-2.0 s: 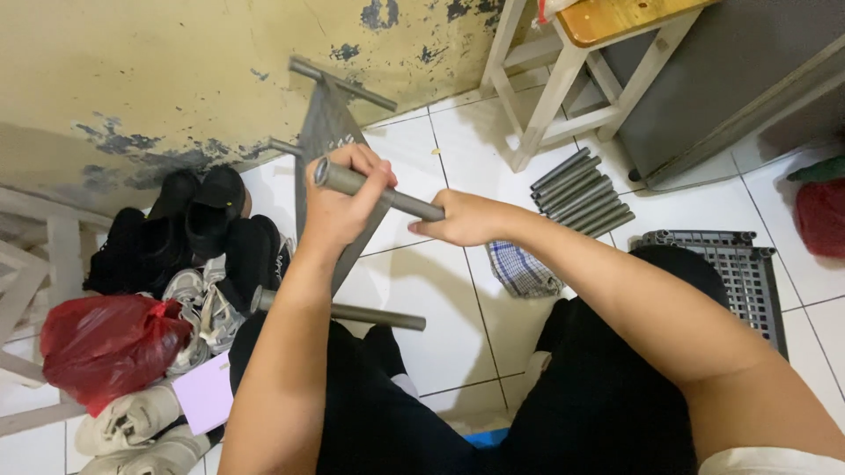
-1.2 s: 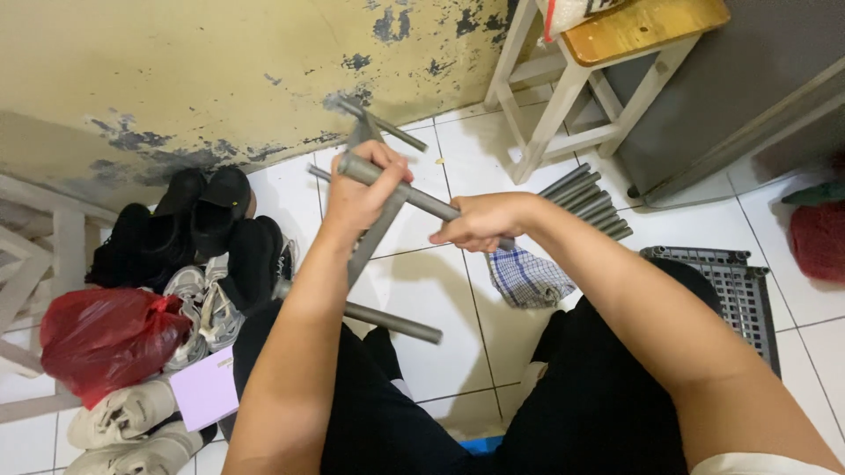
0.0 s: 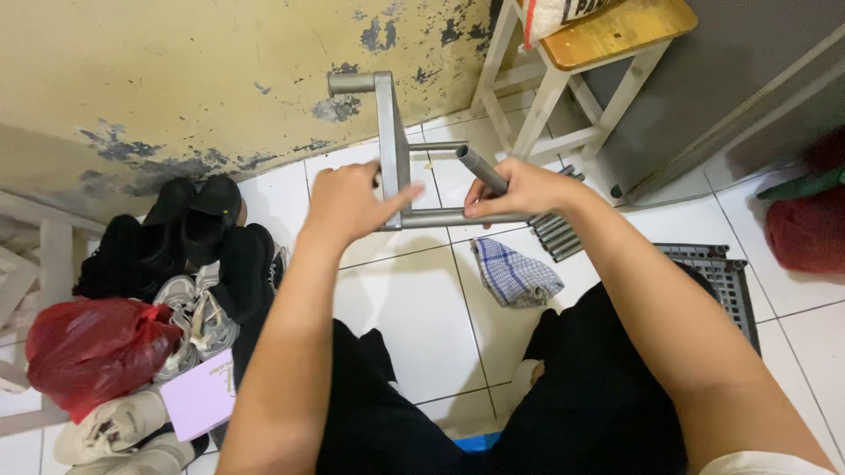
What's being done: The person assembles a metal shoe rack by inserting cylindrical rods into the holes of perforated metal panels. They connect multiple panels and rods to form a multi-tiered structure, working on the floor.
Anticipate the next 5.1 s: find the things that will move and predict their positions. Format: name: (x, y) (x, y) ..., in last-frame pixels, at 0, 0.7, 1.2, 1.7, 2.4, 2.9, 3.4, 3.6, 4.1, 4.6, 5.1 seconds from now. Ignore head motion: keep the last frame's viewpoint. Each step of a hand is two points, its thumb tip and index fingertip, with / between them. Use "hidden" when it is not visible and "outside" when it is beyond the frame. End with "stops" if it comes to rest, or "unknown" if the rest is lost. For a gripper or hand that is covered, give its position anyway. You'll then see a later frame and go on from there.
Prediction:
gray perforated shelf panel: (393, 152) (395, 131) (403, 149) (395, 137) (392, 129) (389, 122) (391, 120) (385, 111) (368, 119) (344, 135) (349, 153)
gray cylindrical rod: (486, 173) (521, 152) (440, 239) (436, 232) stops
gray cylindrical rod: (459, 216) (463, 140) (466, 131) (455, 125) (461, 145) (459, 138) (455, 129) (454, 142) (452, 150) (467, 181) (472, 216)
gray cylindrical rod: hidden (437, 212) (436, 213) (436, 213) (436, 213) (436, 213) (436, 213) (435, 202) (422, 204) (413, 220) (413, 216)
gray cylindrical rod: (437, 146) (432, 152) (422, 157) (422, 157) hidden hidden hidden hidden (408, 139) (388, 166) (387, 165)
left hand: (422, 188)/(379, 183) (392, 156)/(380, 125) (398, 159)/(370, 117) (388, 167)/(370, 126) (401, 183)/(377, 153) (398, 176)/(377, 151) (400, 167)/(370, 147) (395, 172)/(367, 148) (375, 160)/(345, 145) (362, 148)/(337, 86) (445, 224)/(435, 200)
right hand: (467, 212)/(466, 207) (538, 142)/(515, 152) (440, 242)/(453, 228) (441, 156)/(425, 114) (411, 167)/(430, 159) (405, 164)/(420, 162) (406, 153)/(418, 149) (406, 167)/(422, 165) (421, 176)/(431, 170) (457, 156)/(448, 164) (472, 203)/(487, 186)

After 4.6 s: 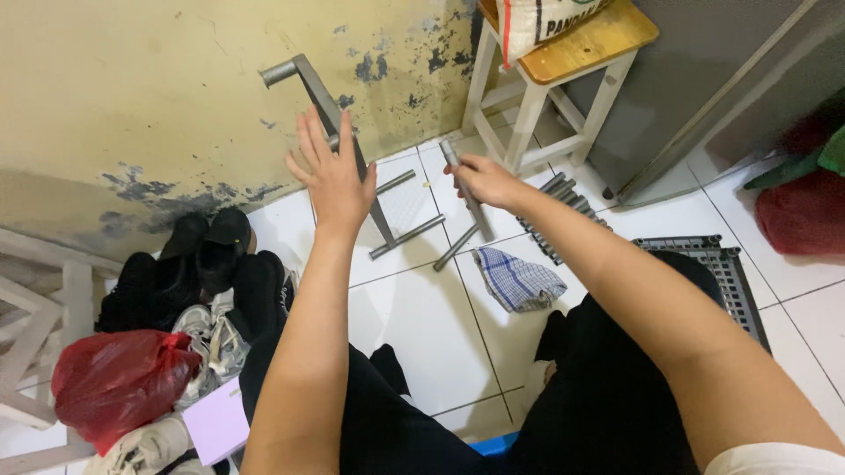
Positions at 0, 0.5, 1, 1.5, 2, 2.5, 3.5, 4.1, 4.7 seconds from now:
gray perforated shelf panel: (350, 158) (356, 175) (360, 176) (375, 176) (366, 190) (335, 177) (365, 262) (370, 255) (365, 253)
gray cylindrical rod: (467, 190) (474, 224) (484, 196) stops
gray cylindrical rod: (420, 230) (419, 229) (419, 229) (424, 264) (462, 261) (452, 264) (444, 235) (451, 237) (448, 229)
gray cylindrical rod: (393, 182) (391, 183) (391, 183) (426, 208) (445, 225) (376, 303) (399, 348) (396, 346) (395, 334)
left hand: (369, 167)/(345, 112) (450, 234)/(438, 212) (383, 207)/(372, 204) (374, 190)/(362, 194) (361, 191)/(313, 172) (353, 249)/(372, 228) (382, 207)/(391, 201) (400, 210)/(404, 200) (398, 202)/(401, 195)
right hand: (456, 168)/(448, 176) (473, 212)/(486, 195) (452, 228)/(452, 217) (435, 280)/(427, 246) (417, 279)/(444, 278) (412, 259)/(425, 283) (402, 207)/(411, 237) (406, 197)/(425, 239) (406, 195)/(426, 233)

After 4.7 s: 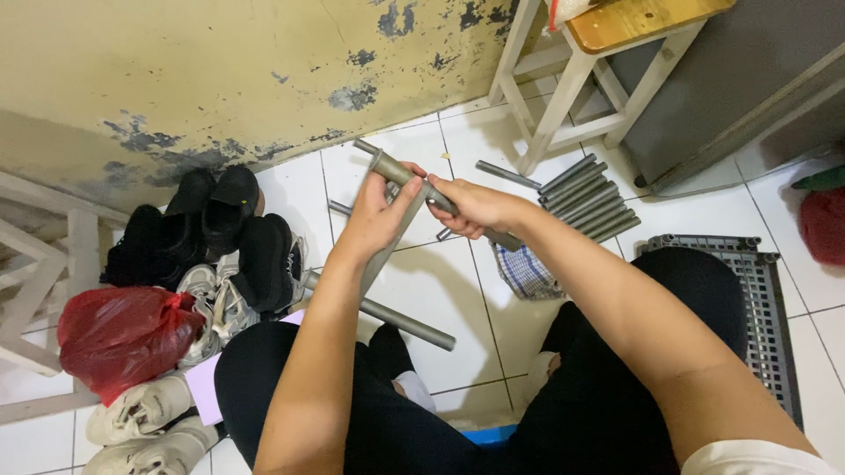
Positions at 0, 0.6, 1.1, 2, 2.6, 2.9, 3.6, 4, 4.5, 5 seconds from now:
gray perforated shelf panel: (380, 237) (377, 219) (387, 212) (368, 206) (390, 177) (396, 187) (419, 170) (416, 158) (417, 131) (398, 170)
gray cylindrical rod: (475, 219) (477, 211) (480, 202) (510, 200) (517, 215) stops
gray cylindrical rod: (405, 323) (411, 310) (420, 307) (435, 283) (471, 255) (468, 264) (475, 235) (463, 228) (451, 224) (467, 216)
left hand: (419, 181)/(423, 172) (422, 176)/(425, 168) (426, 172)/(429, 165) (422, 161)/(402, 146) (451, 129)/(442, 129) (453, 131)/(439, 132) (420, 163)/(387, 136) (395, 120)/(396, 147) (351, 113)/(362, 140) (380, 116)/(384, 143)
right hand: (428, 173)/(446, 216) (437, 168)/(448, 210) (442, 170)/(455, 209) (505, 192)/(518, 176) (453, 254)/(442, 243) (442, 259)/(442, 264) (443, 197)/(451, 232) (434, 197)/(434, 217) (407, 194)/(424, 211) (426, 182)/(437, 213)

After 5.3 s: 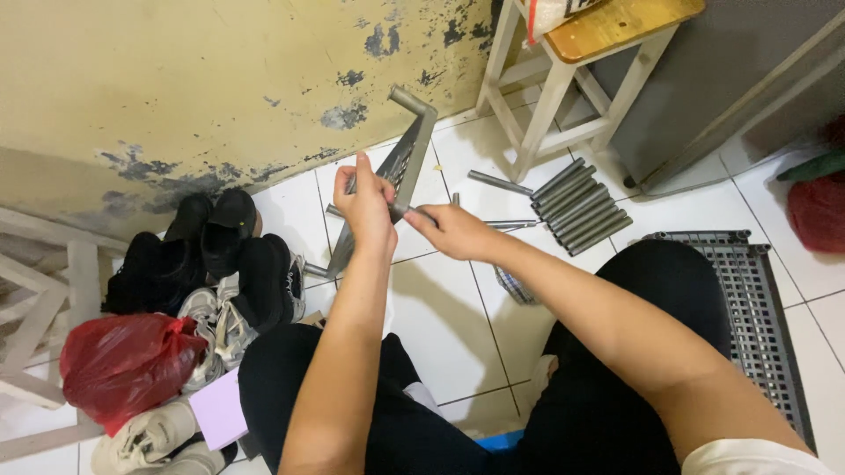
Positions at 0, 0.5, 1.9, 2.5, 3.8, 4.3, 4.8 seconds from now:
gray perforated shelf panel: (389, 178) (395, 167) (402, 202) (407, 173) (407, 160) (387, 157) (393, 186)
gray cylindrical rod: (449, 234) (447, 241) (470, 205) (466, 214) (469, 202) (486, 197) (508, 210)
left hand: (359, 156)/(364, 175) (320, 142)/(338, 168) (411, 206)/(398, 196) (396, 200)/(388, 197) (395, 190)/(389, 187) (375, 166)/(364, 178) (341, 187)/(313, 198)
right hand: (407, 214)/(422, 235) (402, 217)/(426, 244) (433, 186)/(450, 213) (428, 192)/(447, 220) (432, 185)/(450, 205) (483, 181)/(471, 178) (516, 226)/(517, 202)

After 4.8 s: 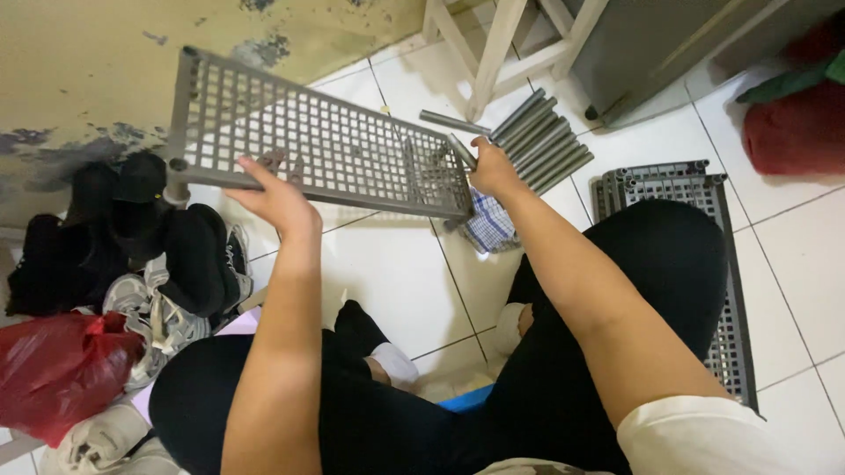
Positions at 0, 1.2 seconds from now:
gray perforated shelf panel: (323, 142) (356, 192)
gray cylindrical rod: (465, 154) (472, 138)
blue and white checkered cloth: (490, 224) (488, 182)
left hand: (255, 150)/(224, 165) (268, 217)/(264, 239)
right hand: (474, 173)/(474, 145) (510, 154)/(516, 157)

